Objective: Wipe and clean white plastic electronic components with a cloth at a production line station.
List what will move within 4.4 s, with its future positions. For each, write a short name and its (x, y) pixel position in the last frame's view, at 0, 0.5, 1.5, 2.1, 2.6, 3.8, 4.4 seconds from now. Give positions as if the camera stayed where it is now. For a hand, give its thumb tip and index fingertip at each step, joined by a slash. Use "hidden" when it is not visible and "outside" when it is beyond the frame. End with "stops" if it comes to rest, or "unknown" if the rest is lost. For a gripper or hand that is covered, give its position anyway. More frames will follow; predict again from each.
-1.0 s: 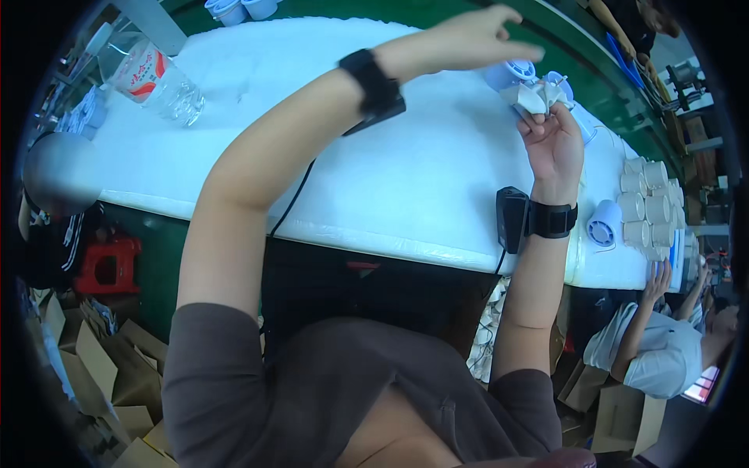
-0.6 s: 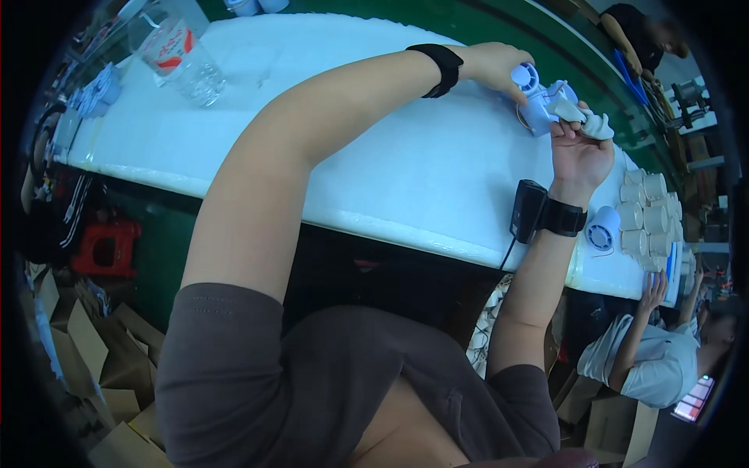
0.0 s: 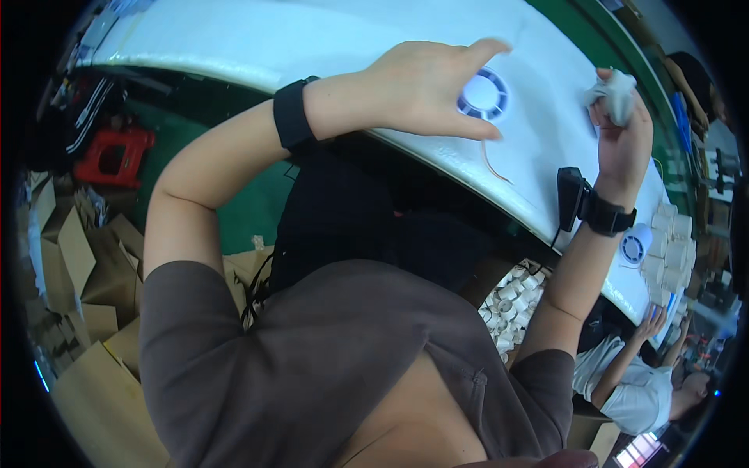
white cylindrical plastic fan housing with wires: (481, 96) (486, 99) (421, 153) (417, 143) (422, 169) (433, 179) (431, 192)
white wiping cloth: (614, 96) (496, 82) (453, 182) (511, 152) (443, 135) (478, 163) (495, 169)
left hand: (486, 136)/(501, 57) (489, 141)/(484, 29) (442, 198)/(420, 118) (367, 100)/(420, 122) (390, 114)/(433, 139) (424, 138)/(439, 137) (447, 235)/(458, 122)
right hand: (624, 96)/(605, 67) (502, 89)/(511, 90) (457, 160)/(442, 141) (514, 145)/(516, 118) (470, 185)/(433, 142) (477, 186)/(472, 162) (481, 189)/(468, 153)

